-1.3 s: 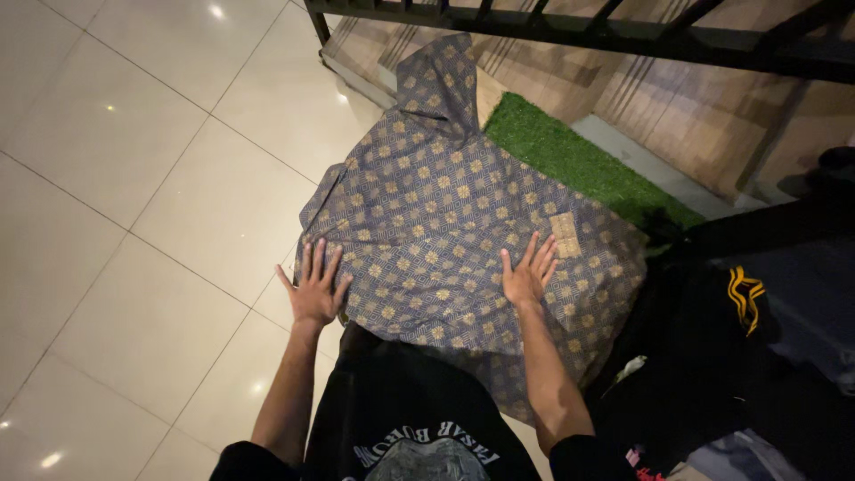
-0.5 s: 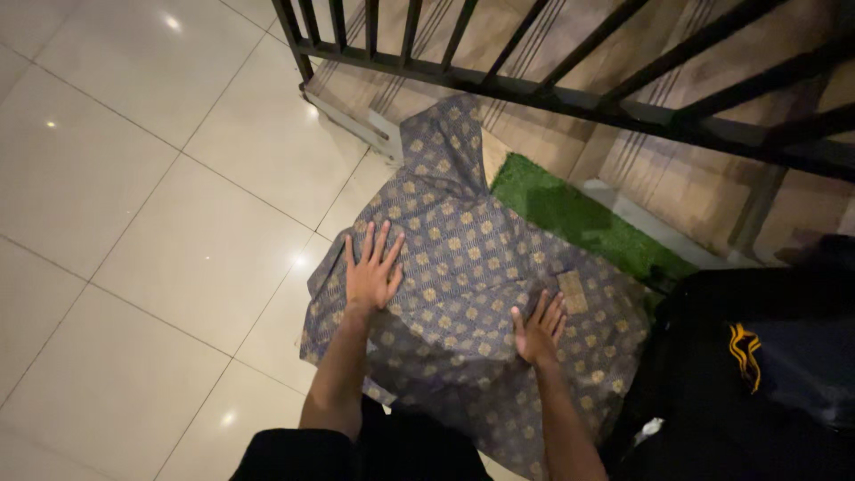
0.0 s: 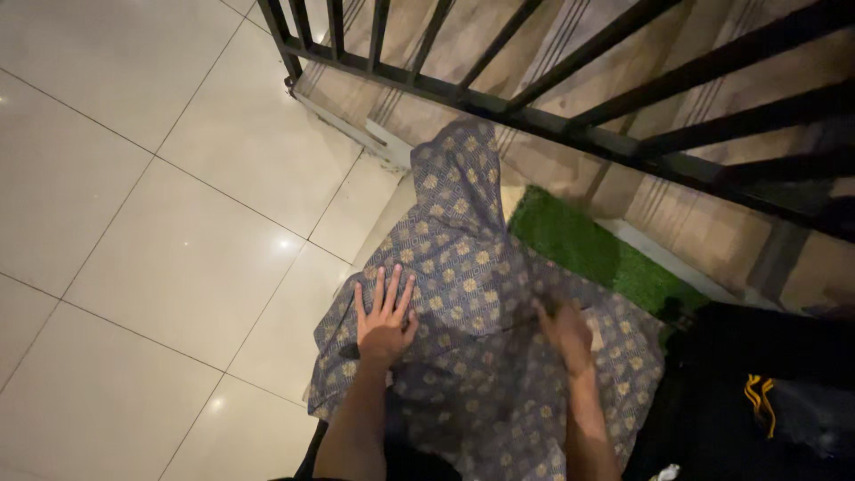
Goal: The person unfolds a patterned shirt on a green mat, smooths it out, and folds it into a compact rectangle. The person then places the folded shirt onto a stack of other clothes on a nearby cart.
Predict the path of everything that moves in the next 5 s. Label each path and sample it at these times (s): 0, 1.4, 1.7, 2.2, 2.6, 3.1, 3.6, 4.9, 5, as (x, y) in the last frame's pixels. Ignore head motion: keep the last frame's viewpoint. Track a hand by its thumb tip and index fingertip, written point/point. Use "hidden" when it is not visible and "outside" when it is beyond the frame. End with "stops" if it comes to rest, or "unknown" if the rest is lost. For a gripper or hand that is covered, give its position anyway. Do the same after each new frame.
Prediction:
blue-grey shirt with gold pattern: (481, 337) (480, 326) (484, 345) (509, 420) (493, 374) (484, 356) (474, 355) stops
left hand: (411, 311)/(412, 274) (414, 315)/(415, 276) (410, 314)/(410, 277) (477, 302)/(477, 292) (423, 192)/(412, 210) (446, 220)/(460, 220) (425, 230)/(409, 219) (496, 289)/(502, 249) (495, 290)/(500, 250)
right hand: (535, 304)/(546, 293) (559, 75)/(549, 63) (644, 80)/(646, 38) (754, 250)/(767, 233) (667, 465)/(673, 466) (519, 436)/(515, 423) (500, 425)/(507, 425) (494, 397)/(528, 386) (497, 397)/(531, 385)

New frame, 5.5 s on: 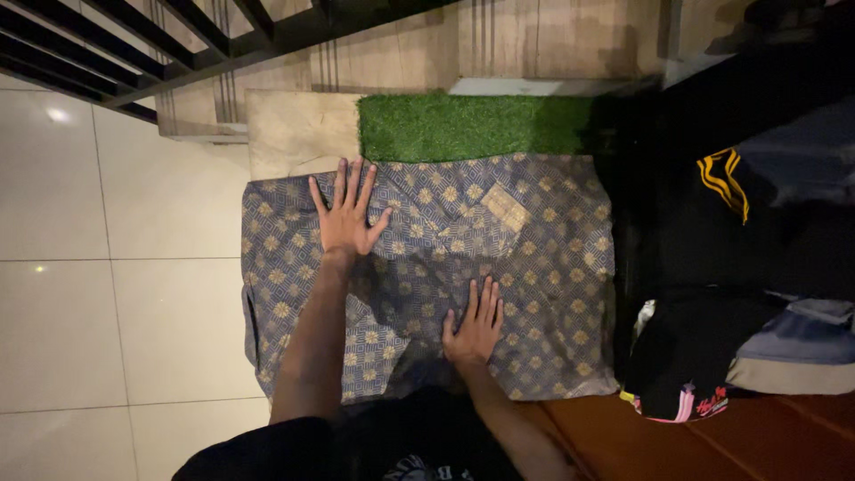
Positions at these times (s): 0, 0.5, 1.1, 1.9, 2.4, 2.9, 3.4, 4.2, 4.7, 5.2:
left hand: (392, 209)/(372, 164) (366, 193)/(351, 152) (292, 173)/(280, 150) (338, 207)/(319, 172) (339, 201)/(320, 162) (340, 197)/(314, 163) (309, 388)/(267, 379) (259, 383)/(251, 393) (293, 370)/(292, 372) (336, 374)/(295, 362)
right hand: (454, 308)/(478, 279) (451, 306)/(473, 279) (466, 300)/(470, 288) (501, 249)/(530, 243) (462, 280)/(489, 249) (459, 283)/(488, 252) (505, 376)/(522, 344) (543, 395)/(574, 388) (593, 374)/(597, 374) (542, 376)/(574, 364)

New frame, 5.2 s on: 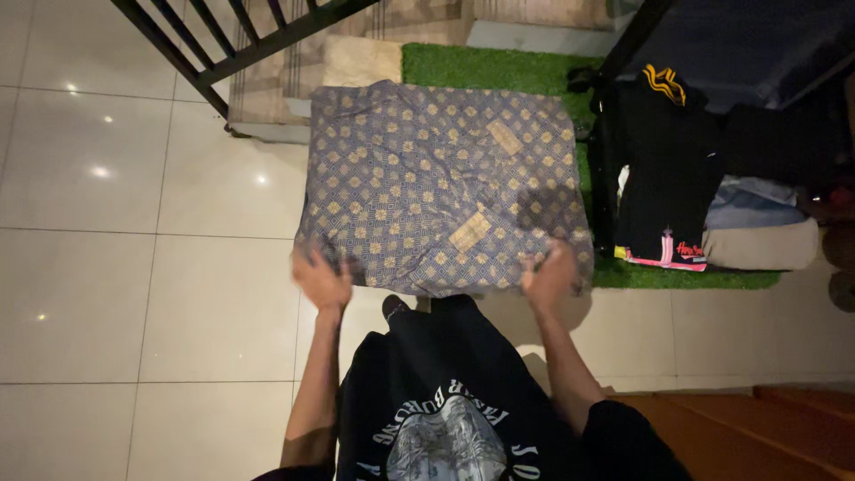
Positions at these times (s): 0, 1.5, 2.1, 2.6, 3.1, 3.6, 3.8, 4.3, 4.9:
blue-grey shirt with gold pattern: (444, 191) (444, 191) (416, 183) (410, 182) (416, 187) (406, 173) (411, 185) (418, 184) (430, 169)
left hand: (343, 259)/(308, 241) (371, 207)/(346, 185) (370, 200)/(345, 176) (368, 202)/(345, 178) (366, 203)/(343, 180) (369, 201)/(344, 176) (368, 201)/(342, 176) (367, 204)/(349, 179) (369, 203)/(352, 178)
right hand: (529, 259)/(555, 239) (512, 171)/(530, 143) (519, 87)/(520, 71) (519, 76)/(532, 58) (480, 129)/(493, 133) (452, 145)/(464, 118) (480, 139)/(502, 120) (492, 134)/(514, 120) (444, 193)/(461, 158)

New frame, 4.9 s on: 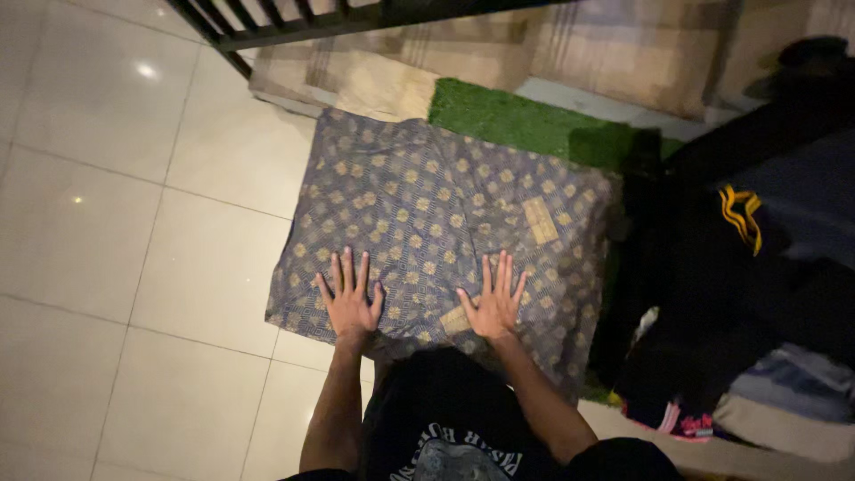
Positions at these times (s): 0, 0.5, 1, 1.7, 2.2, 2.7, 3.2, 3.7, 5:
blue-grey shirt with gold pattern: (441, 249) (441, 249) (441, 249) (478, 257) (472, 281) (475, 284) (473, 277) (458, 253) (444, 241)
left hand: (377, 283)/(364, 251) (378, 280)/(366, 248) (350, 333)/(337, 302) (327, 314)/(325, 303) (304, 314)/(304, 317) (307, 326)/(289, 314) (315, 337)/(324, 312) (300, 300)/(293, 284) (382, 262)/(368, 231)
right hand: (460, 287)/(489, 254) (471, 295)/(489, 263) (519, 380)/(546, 357) (592, 385)/(573, 372) (612, 427)/(607, 415) (593, 403)/(587, 402) (589, 422)/(604, 407) (626, 391)/(635, 398) (510, 294)/(540, 271)

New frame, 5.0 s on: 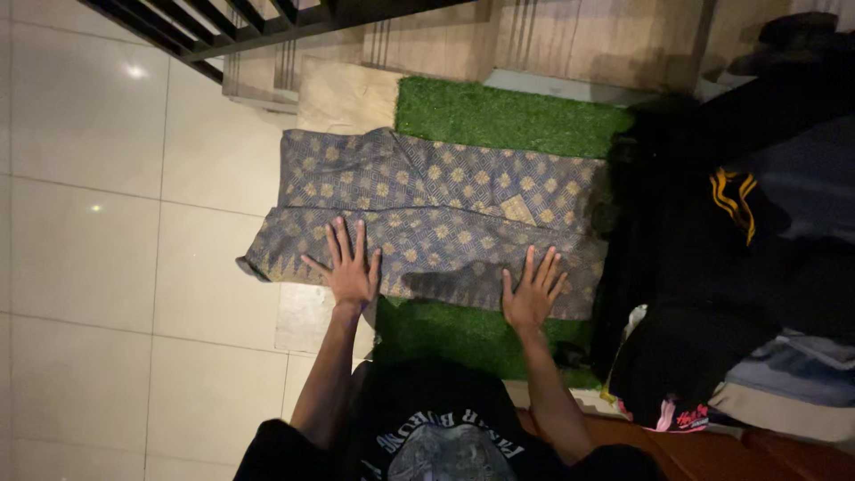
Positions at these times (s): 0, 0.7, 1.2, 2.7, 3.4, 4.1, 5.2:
blue-grey shirt with gold pattern: (434, 224) (434, 224) (449, 213) (455, 264) (465, 265) (443, 274) (428, 277)
left hand: (377, 250)/(360, 221) (282, 272)/(249, 278) (319, 235)/(310, 248) (364, 310)/(348, 277) (367, 310)/(351, 275) (298, 296)/(266, 275) (332, 205)/(330, 191)
right hand: (506, 271)/(534, 246) (535, 298)/(555, 287) (555, 283)/(550, 289) (530, 341)/(557, 331) (593, 348)/(607, 351) (542, 327)/(565, 312) (558, 250)/(563, 241)

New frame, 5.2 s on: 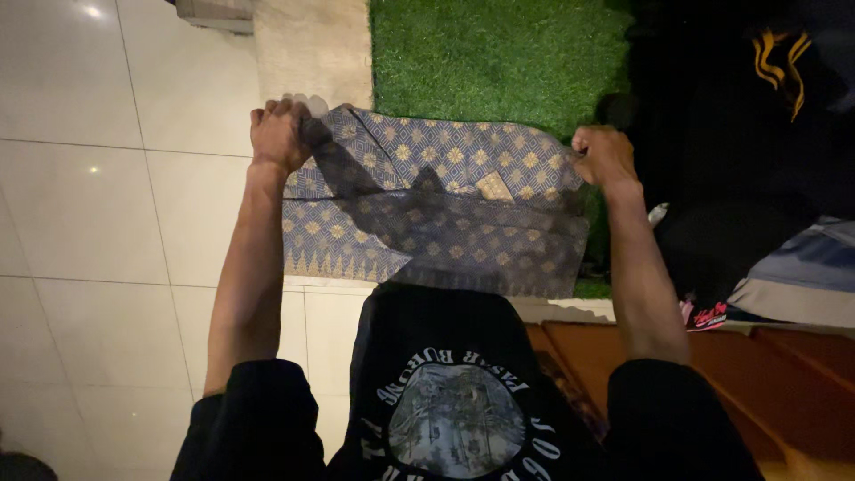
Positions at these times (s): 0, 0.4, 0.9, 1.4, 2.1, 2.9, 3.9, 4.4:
blue-grey shirt with gold pattern: (427, 203) (430, 225) (439, 228) (442, 230) (430, 225) (430, 228) (416, 225) (416, 225)
left hand: (312, 134)/(306, 117) (277, 163)/(282, 157) (295, 207)/(280, 160) (273, 212)/(276, 178) (305, 211)/(280, 165) (300, 202)/(281, 171) (436, 208)/(435, 169) (372, 175)/(358, 142)
right hand: (572, 158)/(578, 147) (599, 184)/(605, 178) (601, 225)/(607, 219) (606, 219)/(611, 214) (550, 226)/(581, 197) (553, 220)/(550, 214) (453, 203)/(463, 169) (448, 205)/(459, 171)

